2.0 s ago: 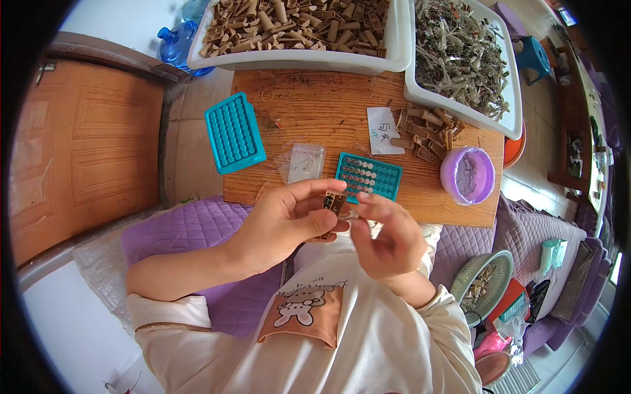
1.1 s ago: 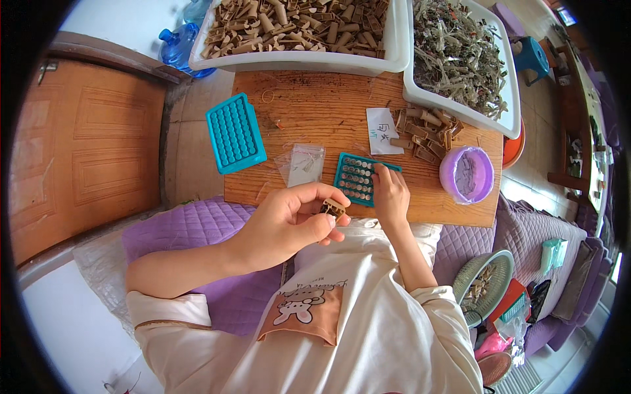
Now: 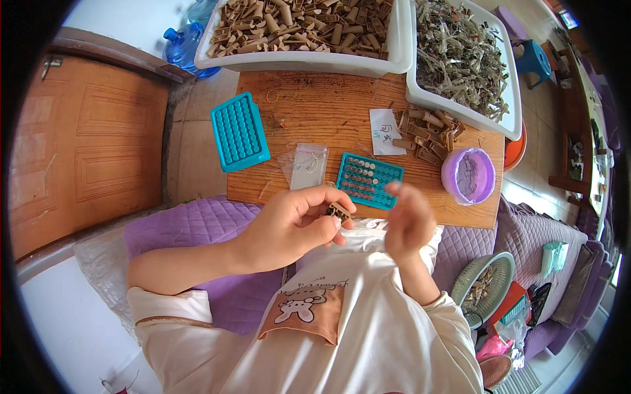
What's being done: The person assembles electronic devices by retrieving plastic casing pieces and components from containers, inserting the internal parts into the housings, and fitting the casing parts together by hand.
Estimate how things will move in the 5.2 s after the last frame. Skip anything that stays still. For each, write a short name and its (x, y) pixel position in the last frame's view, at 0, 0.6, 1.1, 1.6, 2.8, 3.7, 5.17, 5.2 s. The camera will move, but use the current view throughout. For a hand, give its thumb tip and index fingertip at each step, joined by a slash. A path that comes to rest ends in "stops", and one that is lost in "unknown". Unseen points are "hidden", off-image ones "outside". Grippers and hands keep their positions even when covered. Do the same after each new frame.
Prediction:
tan casing base half: (338, 212) (343, 212) (347, 216) (343, 214) (349, 227) (339, 207) (335, 199) (335, 201)
tan casing cover half: hidden hidden hidden hidden hidden (356, 185) (341, 213) (340, 214)
left hand: (336, 221)/(351, 210) (341, 223)/(353, 211) (348, 232)/(357, 206) (346, 231)/(353, 207) (356, 238)/(362, 231) (338, 191)/(354, 173) (343, 227)/(346, 176) (344, 227)/(346, 176)
right hand: (391, 199)/(397, 190) (385, 180)/(387, 174) (360, 224)/(376, 223) (352, 224)/(361, 224) (394, 121)/(407, 119) (361, 204)/(366, 181) (323, 214)/(340, 194) (321, 212)/(337, 192)

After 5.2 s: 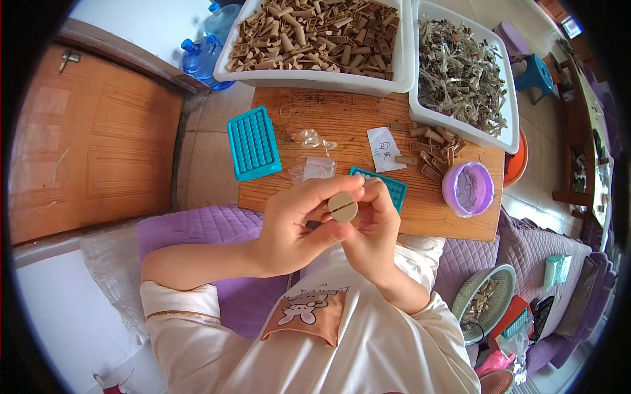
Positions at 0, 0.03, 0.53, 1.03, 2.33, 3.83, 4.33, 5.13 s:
tan casing base half: (340, 201) (341, 202) (336, 206) (343, 204) (342, 193) (368, 224) hidden hidden
tan casing cover half: (345, 213) (344, 214) (337, 217) (348, 210) (346, 195) (372, 226) hidden hidden
left hand: (347, 223)/(350, 179) (347, 223)/(350, 180) (348, 239)/(349, 199) (342, 202)/(364, 196) (329, 171)/(355, 185) (373, 200)/(385, 207) (322, 49)/(323, 48) (327, 47)/(332, 38)
right hand: (329, 215)/(345, 198) (327, 214)/(343, 196) (302, 224)/(304, 214) (355, 234)/(340, 239) (439, 173)/(436, 165) (390, 212)/(392, 201) (505, 280)/(505, 284) (497, 115)/(498, 112)

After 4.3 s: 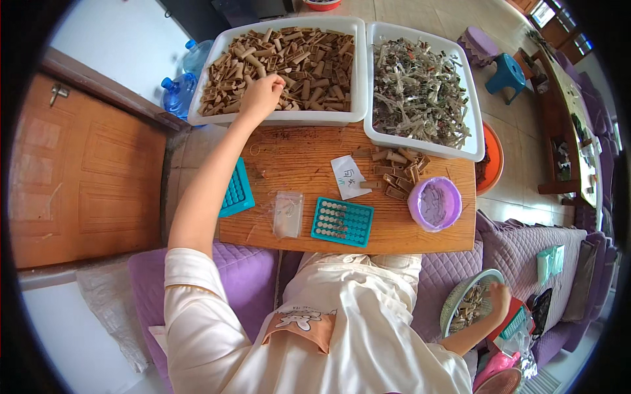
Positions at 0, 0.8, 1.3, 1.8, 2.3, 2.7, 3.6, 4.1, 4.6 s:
tan casing base half: hidden hidden (307, 269) (302, 254) (287, 251) (293, 258) (284, 249) (292, 237) (304, 242)
LED wire light module: hidden hidden hidden (471, 98) (347, 230) (327, 258) (323, 250) (333, 240) (317, 246)
left hand: (282, 87)/(283, 86) (287, 85)/(291, 75) (310, 245)/(327, 269) (303, 234)/(321, 253) (313, 256)/(325, 253) (323, 272)/(326, 250) (316, 258)/(314, 237) (283, 230)/(317, 227) (311, 266)/(310, 232)
right hand: (492, 284)/(493, 287) (458, 125)/(459, 122) (457, 97)/(460, 94) (481, 103)/(476, 83) (356, 224)/(357, 212) (334, 259)/(335, 259) (325, 252)/(335, 246) (335, 244)/(344, 239) (317, 251)/(328, 248)

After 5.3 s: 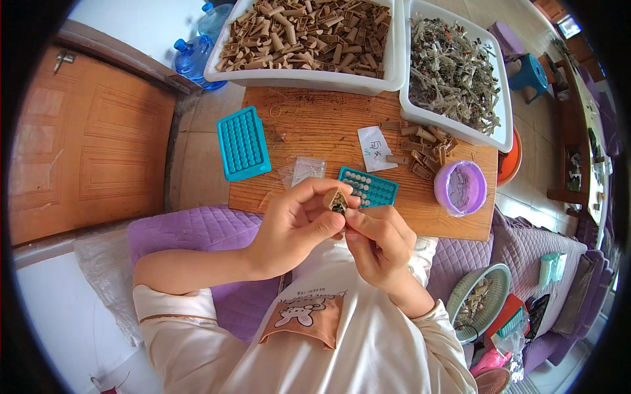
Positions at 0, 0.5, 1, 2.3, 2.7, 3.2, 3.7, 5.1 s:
tan casing base half: (335, 200) (338, 198) (349, 222) (334, 198) (330, 192) (321, 177) (335, 188) (336, 202)
LED wire light module: (339, 208) (339, 201) (349, 228) (334, 200) (330, 192) (323, 182) (336, 194) (336, 204)
left hand: (342, 222)/(349, 191) (331, 200)/(350, 184) (347, 236)/(365, 199) (337, 200)/(345, 176) (331, 192)/(340, 168) (311, 166)/(329, 158) (340, 205)/(348, 184) (336, 193)/(348, 187)
right hand: (345, 228)/(351, 215) (339, 223)/(341, 211) (342, 237)/(349, 235) (351, 221)/(368, 204) (350, 213)/(363, 195) (337, 203)/(350, 170) (335, 215)/(342, 180) (385, 189)/(387, 181)

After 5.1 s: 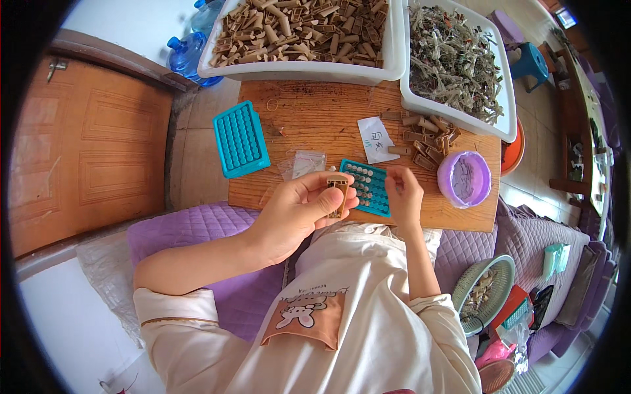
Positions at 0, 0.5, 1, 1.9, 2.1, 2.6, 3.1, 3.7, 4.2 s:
teal tray of button cells: (369, 188) (378, 185) (382, 179) stops
tan casing base half: (336, 198) (340, 207) (339, 212) (337, 221) (340, 217) (346, 214) (357, 218) (349, 215) (350, 216)
left hand: (336, 188)/(349, 182) (344, 199)/(355, 191) unknown
right hand: (388, 181)/(389, 173) (402, 188)/(399, 177) (390, 191)/(391, 180) (361, 221)/(367, 218) (395, 195)/(402, 178) (390, 197)/(392, 188) (368, 227)/(393, 223) (398, 205)/(402, 201) (391, 170)/(389, 161)

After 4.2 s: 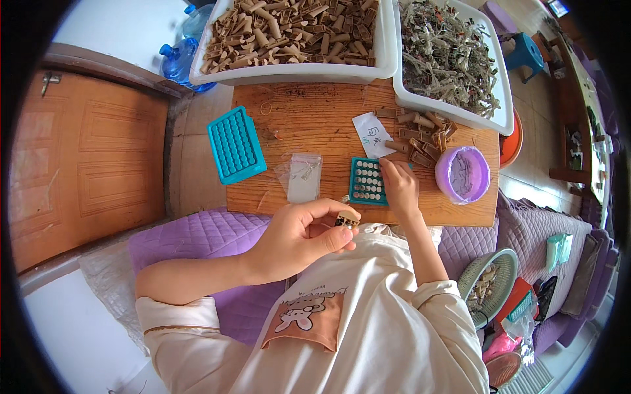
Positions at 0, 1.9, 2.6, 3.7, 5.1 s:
tan casing base half: (346, 220) (362, 243) (346, 203) (339, 191) (341, 212)
tan casing cover half: hidden hidden (390, 139) (357, 195) (349, 215)
left hand: (349, 232)/(356, 219) (363, 258)/(372, 241) (351, 210)/(358, 190) (337, 213)/(342, 171) (346, 237)/(363, 212)
right hand: (388, 169)/(385, 160) (375, 119)/(385, 111) (379, 152)/(396, 138) (337, 219)/(352, 191) (312, 239)/(309, 234)

